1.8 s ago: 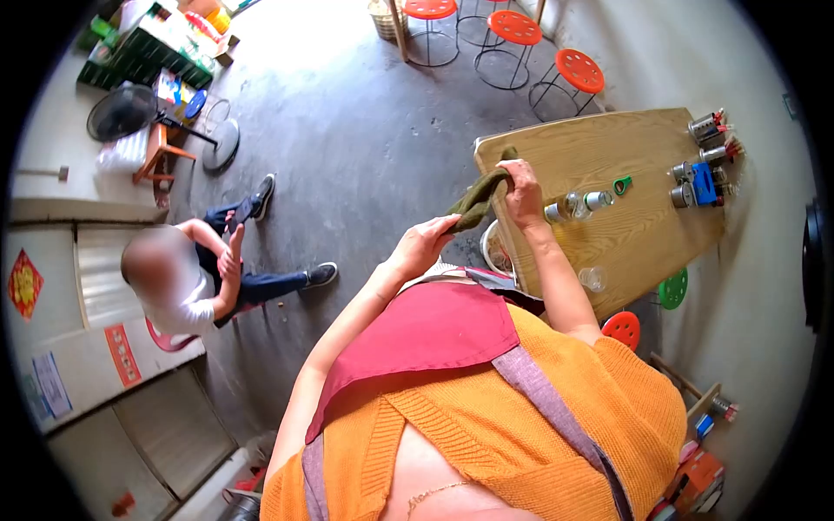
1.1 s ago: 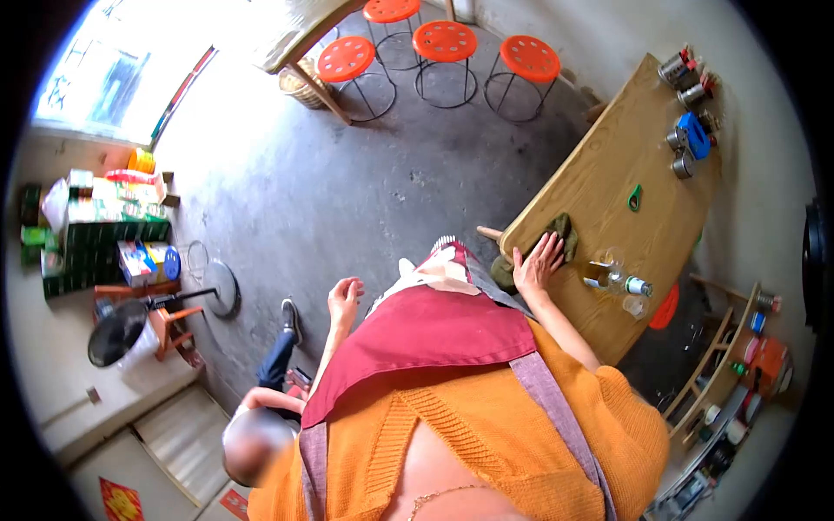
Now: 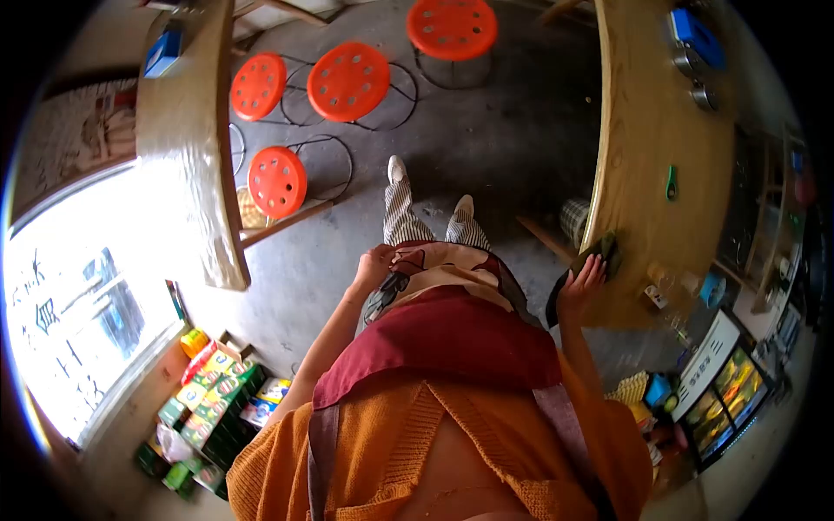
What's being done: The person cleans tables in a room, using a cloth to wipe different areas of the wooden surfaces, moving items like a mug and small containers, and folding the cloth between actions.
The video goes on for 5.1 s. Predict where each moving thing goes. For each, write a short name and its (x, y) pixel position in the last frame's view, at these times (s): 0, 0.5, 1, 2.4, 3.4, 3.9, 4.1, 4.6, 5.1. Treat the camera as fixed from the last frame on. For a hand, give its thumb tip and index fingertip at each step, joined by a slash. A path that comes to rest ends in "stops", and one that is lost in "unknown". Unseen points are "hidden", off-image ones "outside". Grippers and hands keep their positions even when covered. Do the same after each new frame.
olive green cloth: (590, 260) (606, 219) (542, 186) (468, 23) (472, 64) (473, 89) (471, 97) (458, 100) (446, 103)
small bottle cap: hidden (580, 86) (580, 86) hidden hidden (726, 402) (723, 404) (725, 403) (718, 387)
left hand: (391, 248)/(392, 246) (320, 107)/(325, 121) (440, 119)/(441, 132) (464, 29)/(466, 12) (415, 89)/(416, 81) (426, 85)/(422, 74) (423, 84)/(418, 73) (416, 87)/(409, 76) (423, 110)/(415, 100)
right hand: (573, 265)/(593, 250) (593, 225)/(612, 206) (535, 187)/(546, 178) (557, 119)/(558, 120) (655, 311)/(662, 315) (686, 344)/(692, 345) stops

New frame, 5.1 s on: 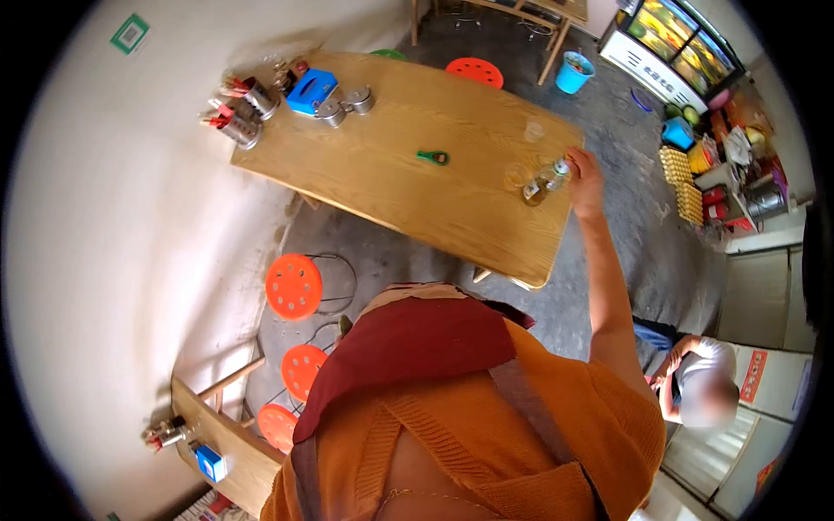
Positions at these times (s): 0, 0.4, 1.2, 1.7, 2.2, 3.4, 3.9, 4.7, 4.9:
olive green cloth: (345, 324) (345, 341) (347, 348) (349, 335) (353, 316) (318, 354) (359, 414) (366, 373) (370, 355)
orange round stool: (293, 285) (293, 285) (293, 285) (293, 285) (293, 285) (293, 285) (293, 285) (287, 252) (288, 250)
left hand: (344, 344)/(336, 344) (352, 349)/(345, 350) (357, 343)/(349, 346) (358, 334)/(350, 338) (357, 320)/(349, 324) (302, 369)/(307, 364) (341, 408)/(352, 405) (348, 383)/(354, 378) (352, 369)/(360, 363)
right hand: (570, 158)/(569, 145) (568, 158)/(568, 144) (572, 160)/(572, 149) (570, 160)/(570, 149) (567, 157)/(569, 146) (309, 333)/(311, 324) (319, 288)/(332, 287) (302, 219)/(312, 218) (320, 239)/(328, 240)

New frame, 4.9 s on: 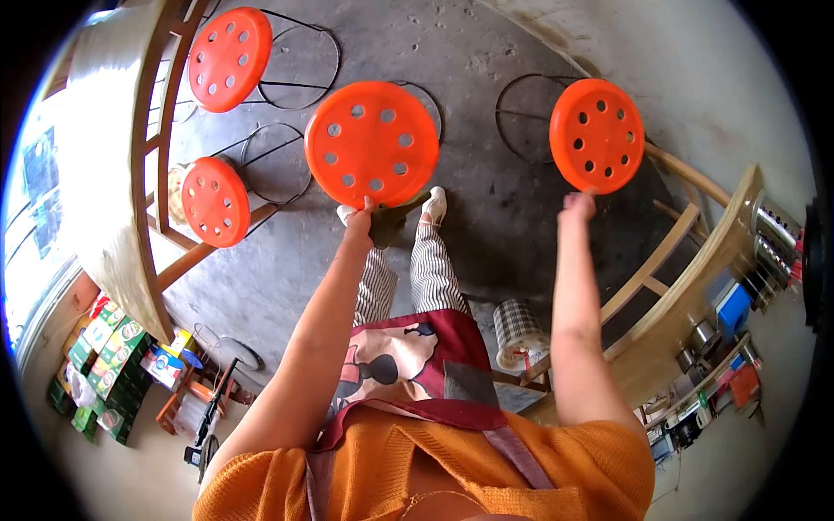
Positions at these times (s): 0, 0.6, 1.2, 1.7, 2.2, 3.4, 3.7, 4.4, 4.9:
olive green cloth: (391, 221) (337, 273) (272, 238) (295, 240) (358, 315) (38, 245) (78, 193) (83, 175) (97, 200)
orange round stool: (371, 145) (450, 174) (522, 268) (530, 261) stops
orange round stool: (229, 59) (229, 59) (229, 59) (233, 69) (444, 106) (372, 62) stops
orange round stool: (215, 202) (215, 202) (216, 202) (238, 208) (316, 274) (266, 292) stops
left hand: (365, 189)/(374, 194) (315, 241)/(327, 252) (234, 237)/(252, 225) (264, 245)/(274, 229) (329, 306)/(339, 300) (50, 274)/(48, 281) (86, 247)/(81, 255) (89, 184)/(84, 185) (110, 199)/(99, 204)
right hand: (587, 178)/(576, 181) (487, 197)/(481, 186) (515, 259)/(523, 258) (254, 39)/(266, 34) (503, 109)/(503, 110) (42, 211)/(28, 211) (99, 128)/(88, 141) (87, 163)/(78, 165) (100, 196)/(90, 201)

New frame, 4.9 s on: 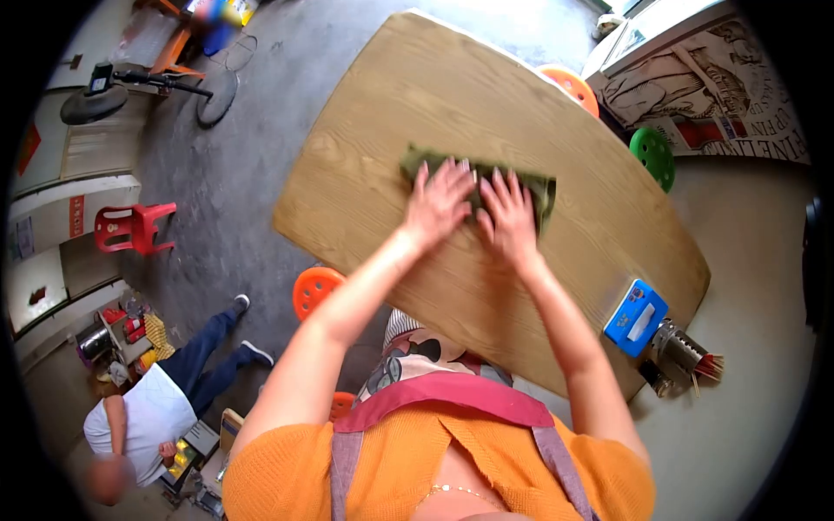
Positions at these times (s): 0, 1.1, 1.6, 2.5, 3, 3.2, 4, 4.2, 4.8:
olive green cloth: (478, 185) (520, 114) (484, 91) (596, 156) (524, 290) (522, 288) (522, 281) (518, 280) (637, 189)
left hand: (466, 206)/(471, 177) (518, 127)/(522, 99) (477, 106)/(475, 72) (589, 154)/(598, 132) (449, 193)/(455, 163) (326, 73)/(294, 83) (351, 53)/(328, 79) (435, 93)/(432, 72) (636, 202)/(654, 180)
right hand: (478, 210)/(484, 180) (526, 139)/(527, 116) (492, 111)/(497, 86) (591, 169)/(604, 155) (524, 317)/(532, 303) (522, 317)/(533, 304) (526, 312)/(535, 295) (526, 312)/(534, 294) (642, 199)/(660, 191)

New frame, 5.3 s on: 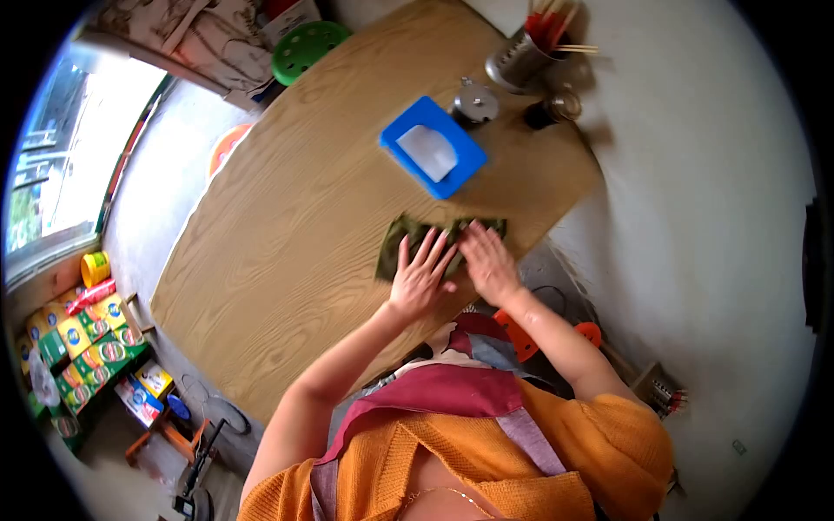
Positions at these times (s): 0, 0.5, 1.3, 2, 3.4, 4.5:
olive green cloth: (440, 245) (480, 253) (391, 245) (328, 272) (319, 383) (294, 371)
left hand: (456, 284)/(453, 241) (474, 300)/(486, 258) (397, 282)/(383, 245) (354, 300)/(324, 277) (346, 395)/(320, 392) (304, 385)/(283, 381)
right hand: (470, 259)/(462, 235) (506, 260)/(503, 238) (407, 264)/(394, 235) (348, 268)/(324, 257) (330, 393)/(306, 390) (317, 378)/(286, 371)

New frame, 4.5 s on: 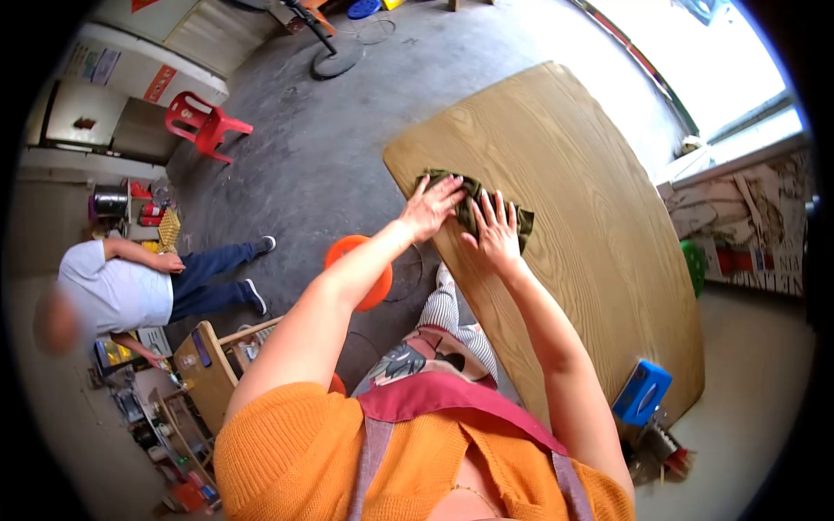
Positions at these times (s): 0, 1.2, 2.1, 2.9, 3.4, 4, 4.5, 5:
olive green cloth: (474, 207) (379, 342) (235, 422) (259, 424) (302, 493) (240, 405) (254, 412) (253, 363)
left hand: (450, 209)/(464, 189) (363, 361)/(357, 356) (247, 446)/(244, 443) (263, 422)/(257, 433) (311, 494)/(308, 502) (239, 405)/(231, 407) (258, 406)/(245, 405) (245, 363)/(247, 357)
right hand: (462, 232)/(475, 197) (397, 328)/(397, 321) (222, 397)/(223, 399) (258, 410)/(244, 410) (300, 485)/(287, 485) (238, 388)/(231, 386) (269, 397)/(261, 396) (239, 361)/(244, 359)

